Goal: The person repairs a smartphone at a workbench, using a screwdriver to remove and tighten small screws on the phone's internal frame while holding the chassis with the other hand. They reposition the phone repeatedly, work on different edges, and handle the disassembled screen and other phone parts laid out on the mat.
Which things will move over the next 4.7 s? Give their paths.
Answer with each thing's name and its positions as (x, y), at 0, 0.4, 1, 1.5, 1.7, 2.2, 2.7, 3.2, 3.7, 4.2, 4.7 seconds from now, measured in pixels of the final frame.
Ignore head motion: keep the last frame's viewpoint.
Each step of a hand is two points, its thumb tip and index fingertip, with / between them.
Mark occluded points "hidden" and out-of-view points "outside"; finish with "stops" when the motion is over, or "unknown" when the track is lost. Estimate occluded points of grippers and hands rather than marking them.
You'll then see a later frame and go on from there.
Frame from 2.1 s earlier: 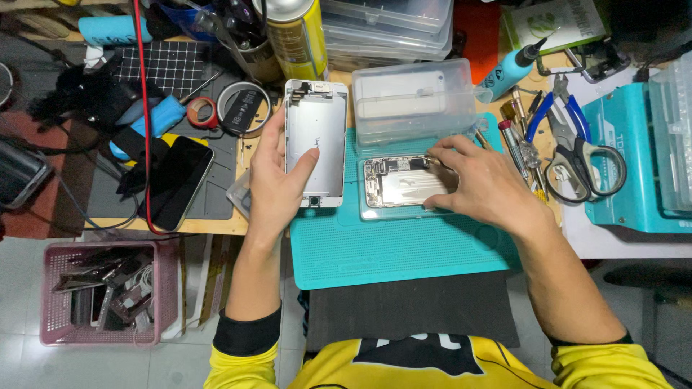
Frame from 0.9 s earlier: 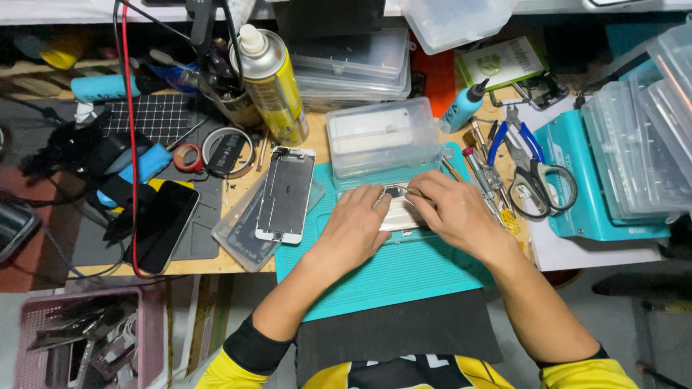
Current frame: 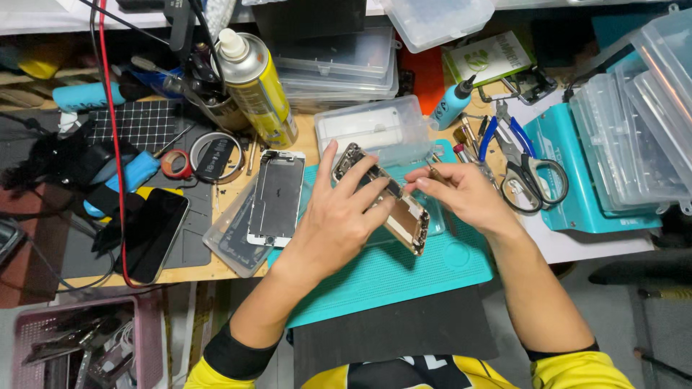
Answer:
gold phone chassis: (383, 199) (398, 172) (416, 205) (391, 161) (355, 154) (353, 164) (373, 175) (382, 185) (379, 187) stops
brass precision screwdriver: (437, 175) (443, 167) (476, 150) (460, 163) (445, 171) (431, 169) (416, 167) (425, 157) (410, 170) (405, 182) (403, 182)
left hand: (378, 211)/(386, 199) (349, 196)/(339, 145) (366, 210)/(387, 191) (360, 189)/(365, 172) (350, 176)/(351, 159) (358, 188)/(347, 163) (375, 201)/(367, 171) (380, 204)/(375, 178) stops
right hand: (420, 182)/(411, 180) (423, 177)/(423, 172) (465, 146)/(444, 148) (443, 170)/(432, 165) (425, 181)/(418, 172) (396, 184)/(405, 167) (386, 177)/(399, 166) (398, 170)/(416, 161) (395, 175)/(413, 176) (397, 179)/(404, 174) (391, 179)/(396, 166)

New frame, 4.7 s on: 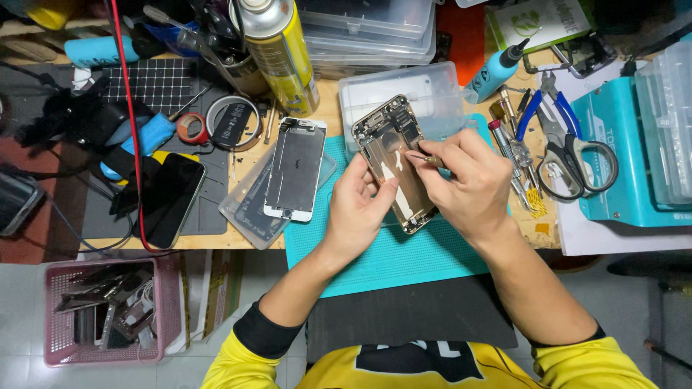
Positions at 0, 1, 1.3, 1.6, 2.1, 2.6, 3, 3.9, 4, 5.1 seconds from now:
gold phone chassis: (398, 164) (408, 176) (421, 173) (398, 164) (380, 187) (393, 196) (393, 185) (398, 193) (397, 193) (386, 171)
brass precision screwdriver: (428, 160) (465, 146) (479, 141) (450, 118) (438, 149) (457, 129) (453, 119) (449, 150) (446, 150) (440, 150)
left hand: (396, 181)/(395, 154) (413, 144)/(405, 133) (429, 138)/(419, 131) (403, 119)/(390, 102) (392, 155)/(392, 136) (404, 153)/(405, 148) (392, 152)/(391, 138) (385, 156)/(393, 144) (384, 155)/(390, 147) (380, 151)/(379, 139)
right hand: (415, 156)/(422, 142) (431, 157)/(436, 148) (443, 145)/(454, 148) (440, 123)/(442, 97) (421, 156)/(420, 143) (451, 134)/(445, 125) (449, 134)/(442, 126) (423, 164)/(431, 162) (421, 165)/(429, 163) (419, 169)/(418, 160)

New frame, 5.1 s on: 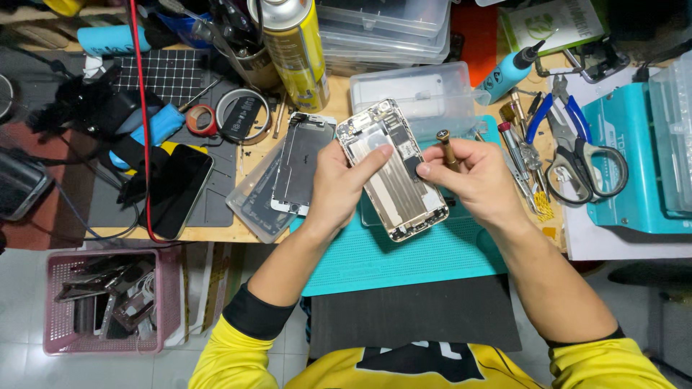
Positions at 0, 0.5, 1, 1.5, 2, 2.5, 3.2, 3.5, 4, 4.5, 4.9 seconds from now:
gold phone chassis: (393, 170) (415, 186) (353, 147) (351, 165) (430, 191) (417, 170) (419, 185) (409, 190) stops
brass precision screwdriver: (448, 150) (492, 124) (436, 181) (451, 172) (469, 165) (459, 167) (473, 138) (463, 151) (462, 157) (465, 162) (460, 159)
small black flex cable: (424, 184) (424, 184) (424, 184) (420, 179) (442, 170) (433, 159) (423, 139) (420, 143) stops
left hand: (387, 149)/(387, 137) (364, 148)/(394, 139) (337, 165)/(335, 129) (333, 151)/(308, 99) (425, 172)/(432, 175) (409, 154)/(413, 158) (382, 141)/(388, 106) (409, 156)/(409, 125) (416, 163)/(411, 126) stops
right hand: (425, 169)/(425, 160) (463, 139)/(460, 130) (419, 201)/(445, 195) (438, 187)/(451, 185) (453, 176)/(460, 164) (456, 170)/(449, 147) (453, 148)/(459, 131) (449, 157)/(450, 138) (452, 159)/(452, 138) stops

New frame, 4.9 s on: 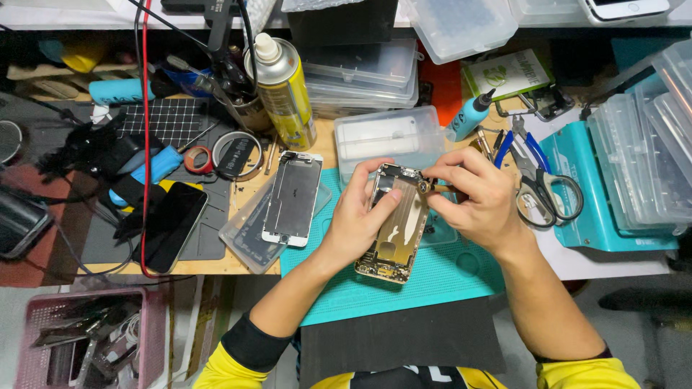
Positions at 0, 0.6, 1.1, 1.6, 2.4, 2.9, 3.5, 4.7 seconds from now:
brass precision screwdriver: (438, 188) (425, 207) (421, 215) (408, 216) (422, 206) (439, 204) (430, 210) (417, 215)
small black flex cable: (399, 177) (392, 181) (389, 185) stops
left hand: (397, 195)/(392, 162) (389, 183)/(390, 178) (390, 185)/(389, 180) (388, 189)/(389, 182) (386, 185)/(389, 182) (390, 188)/(391, 185) (388, 188)/(391, 180) (389, 188)/(392, 173)
right hand: (433, 188)/(430, 171) (416, 192)/(419, 176) (410, 198)/(410, 182) (410, 202)/(400, 183) (409, 190)/(413, 170) (417, 198)/(424, 165) (413, 186)/(420, 172) (409, 183)/(415, 170)

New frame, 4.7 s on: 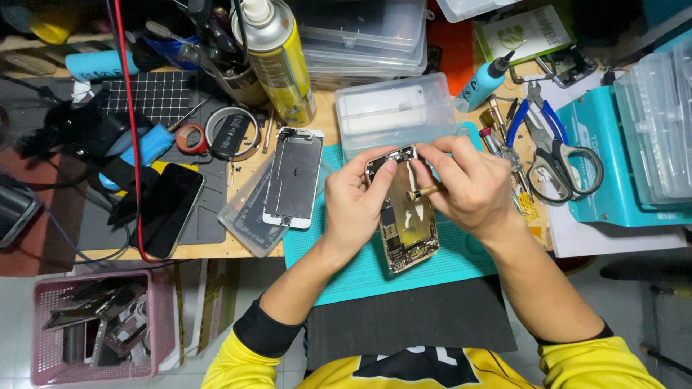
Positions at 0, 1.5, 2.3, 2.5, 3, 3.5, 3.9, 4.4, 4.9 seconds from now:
brass precision screwdriver: (424, 193) (432, 186) (456, 176) (453, 178) (447, 176) (443, 181) (437, 184) (436, 180) (449, 175)
right hand: (416, 160)/(422, 146) (428, 158)/(424, 143) (425, 157)/(431, 145) (428, 162)/(434, 132) (425, 170)/(429, 141) (427, 162)/(439, 151) (425, 161)/(430, 156) (424, 160)/(429, 156) (418, 174)/(421, 144)

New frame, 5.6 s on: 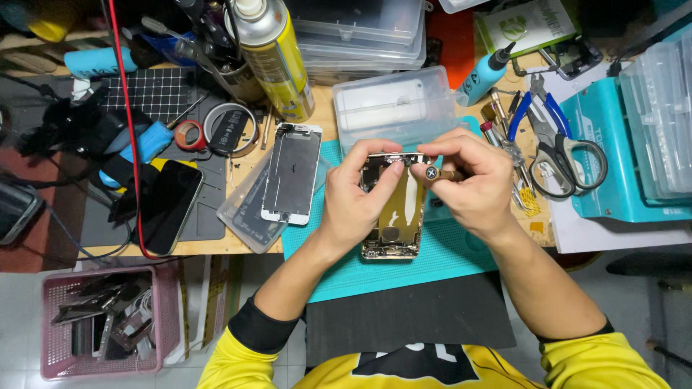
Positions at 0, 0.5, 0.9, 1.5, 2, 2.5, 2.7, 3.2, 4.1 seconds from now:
gold phone chassis: (393, 206) (392, 205) (392, 213) (400, 207) (398, 204) (399, 218) (399, 219) (401, 219) (392, 209)
brass precision screwdriver: (443, 174) (444, 166) (471, 153) (472, 149) (464, 153) (446, 157) (446, 159) (451, 156) (430, 156)
small black flex cable: (390, 161) (392, 158) (391, 157) (400, 153) (399, 153) (396, 162) (400, 165) (399, 160) (405, 161)
left hand: (399, 167)/(395, 151) (394, 160)/(392, 153) (390, 156)/(391, 151) (385, 163)/(395, 149) (386, 164)/(395, 149) (388, 172)/(399, 161) (387, 166)/(402, 161) (376, 174)/(396, 159) (392, 181)/(400, 157)
right hand: (417, 170)/(422, 155) (416, 163)/(418, 149) (427, 164)/(424, 143) (433, 150)/(427, 146) (427, 156)/(421, 141) (417, 163)/(414, 154) (418, 165)/(416, 162) (420, 159)/(419, 158) (402, 164)/(416, 161)

